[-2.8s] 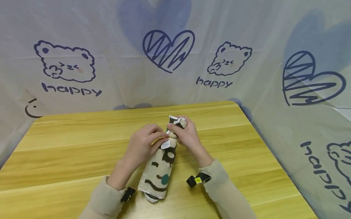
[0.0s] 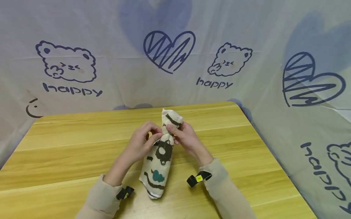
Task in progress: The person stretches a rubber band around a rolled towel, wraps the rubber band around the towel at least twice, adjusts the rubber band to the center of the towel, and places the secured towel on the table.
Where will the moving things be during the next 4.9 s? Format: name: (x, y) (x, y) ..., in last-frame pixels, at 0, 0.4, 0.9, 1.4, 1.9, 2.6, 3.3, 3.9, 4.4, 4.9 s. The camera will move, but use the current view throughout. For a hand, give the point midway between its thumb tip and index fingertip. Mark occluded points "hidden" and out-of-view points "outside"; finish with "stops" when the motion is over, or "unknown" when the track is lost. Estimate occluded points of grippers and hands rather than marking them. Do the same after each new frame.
rolled cream patterned towel: (163, 155) (161, 154) (161, 155) (161, 157) (165, 157) (160, 154) (162, 158) (171, 156) (162, 155) (163, 155)
thin yellow rubber band: (166, 134) (167, 135) (167, 137) (166, 140) (170, 143) (166, 137) (167, 141) (174, 143) (164, 137) (167, 137)
left hand: (162, 133) (164, 134) (164, 137) (164, 141) (167, 144) (161, 134) (164, 138) (169, 147) (159, 137) (162, 137)

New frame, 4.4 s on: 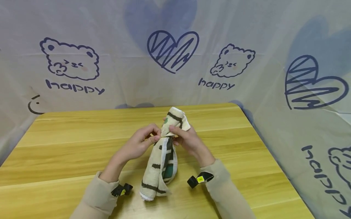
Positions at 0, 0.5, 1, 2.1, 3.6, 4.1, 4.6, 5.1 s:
thin yellow rubber band: (166, 137) (169, 136) (170, 139) (165, 140) (172, 145) (173, 146) (167, 143) (167, 141)
left hand: (160, 136) (164, 136) (166, 139) (162, 141) (168, 144) (169, 147) (162, 141) (162, 138)

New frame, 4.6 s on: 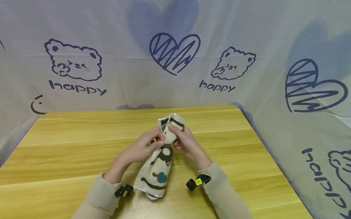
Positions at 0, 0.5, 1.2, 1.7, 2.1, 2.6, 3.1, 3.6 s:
rolled cream patterned towel: (163, 157) (166, 157) (166, 156) (167, 157) (171, 156) (159, 147) (156, 147) (166, 150)
thin yellow rubber band: (167, 144) (168, 142) (170, 143) (172, 146) (174, 145) (160, 134) (154, 134) (154, 146)
left hand: (163, 142) (163, 138) (167, 141) (167, 144) (169, 145) (156, 133) (150, 134) (147, 138)
right hand: (167, 127) (168, 128) (169, 127) (170, 127) (173, 127) (162, 130) (158, 147) (167, 145)

